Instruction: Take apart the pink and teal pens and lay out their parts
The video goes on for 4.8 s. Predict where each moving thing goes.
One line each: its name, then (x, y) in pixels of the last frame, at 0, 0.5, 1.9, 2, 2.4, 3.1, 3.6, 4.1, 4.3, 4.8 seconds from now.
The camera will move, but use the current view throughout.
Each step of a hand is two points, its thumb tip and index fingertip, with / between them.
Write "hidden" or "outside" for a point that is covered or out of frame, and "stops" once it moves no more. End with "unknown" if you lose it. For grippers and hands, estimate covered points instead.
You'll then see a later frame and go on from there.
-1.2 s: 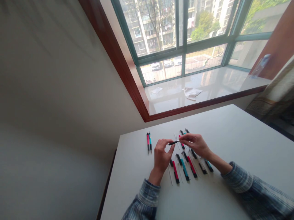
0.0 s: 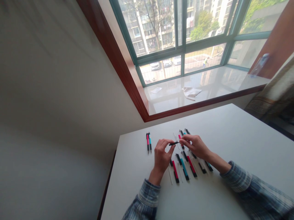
black pen grip section: (174, 144) (173, 143) (174, 144) (174, 144) (174, 143) (168, 140) (165, 140) (165, 138) stops
pink pen barrel: (181, 142) (181, 142) (181, 142) (181, 142) (181, 142) (181, 142) (180, 144) (172, 142) (170, 142) (169, 144)
left hand: (174, 145)/(175, 144) (174, 145)/(175, 144) (175, 145)/(176, 144) (175, 145)/(176, 144) (175, 144)/(174, 141) (170, 141)/(170, 138) (168, 141)/(166, 138) (168, 140)/(167, 136) stops
right hand: (180, 141)/(182, 146) (180, 141)/(179, 142) (179, 144)/(180, 146) (179, 144)/(181, 146) (179, 146)/(180, 148) (183, 147)/(176, 132) (184, 151)/(173, 133) (178, 149)/(169, 129) (174, 151)/(167, 131) (175, 145)/(170, 131)

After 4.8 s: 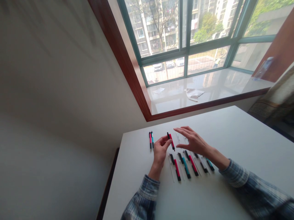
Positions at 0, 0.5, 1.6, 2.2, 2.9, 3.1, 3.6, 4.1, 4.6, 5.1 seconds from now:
black pen grip section: (169, 136) (169, 138) (175, 142) (175, 141) (175, 141) (176, 141) (165, 136) stops
pink pen barrel: (172, 142) (172, 141) (176, 146) (176, 146) (177, 146) (177, 146) (167, 138) (164, 136) stops
thin white ink refill: (178, 140) (178, 140) (178, 140) (178, 140) (178, 140) (178, 140) (179, 141) (173, 145) (169, 116) (161, 125)
left hand: (172, 139)/(171, 136) (174, 140)/(172, 137) (179, 144)/(178, 140) (179, 144)/(179, 140) (179, 144)/(179, 140) (179, 144)/(180, 142) (169, 138)/(167, 135) (165, 136)/(163, 134) stops
right hand: (178, 144)/(173, 131) (180, 139)/(179, 139) (182, 135)/(181, 135) (180, 139)/(178, 140) (179, 142)/(176, 140) (178, 141)/(176, 140) (178, 142)/(181, 143) (179, 142)/(179, 146) (174, 121)/(172, 120) (165, 128)/(165, 128)

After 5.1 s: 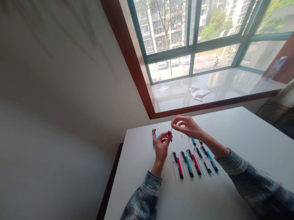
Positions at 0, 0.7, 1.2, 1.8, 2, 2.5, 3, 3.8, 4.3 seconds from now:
thin white ink refill: (172, 123) (171, 125) (166, 129) (172, 130) (171, 130) (174, 129) stops
tiny metal pen spring: (182, 136) (182, 136) (182, 135) (176, 123) (177, 119) (174, 122) (173, 123) hidden hidden
right hand: (172, 126)/(172, 127) (172, 130)/(172, 129) (185, 136)/(182, 137) (179, 125)/(176, 125) (178, 121)/(177, 119) (176, 123)/(174, 117) (175, 125)/(172, 121) (173, 130)/(171, 125) (171, 131)/(173, 133)

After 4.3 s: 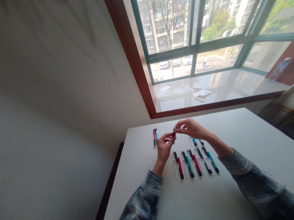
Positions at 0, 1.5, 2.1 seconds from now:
black pen grip section: (174, 134) (181, 119) (180, 120)
right hand: (174, 131)/(176, 133) (183, 120)/(181, 116) (182, 120)/(179, 114)

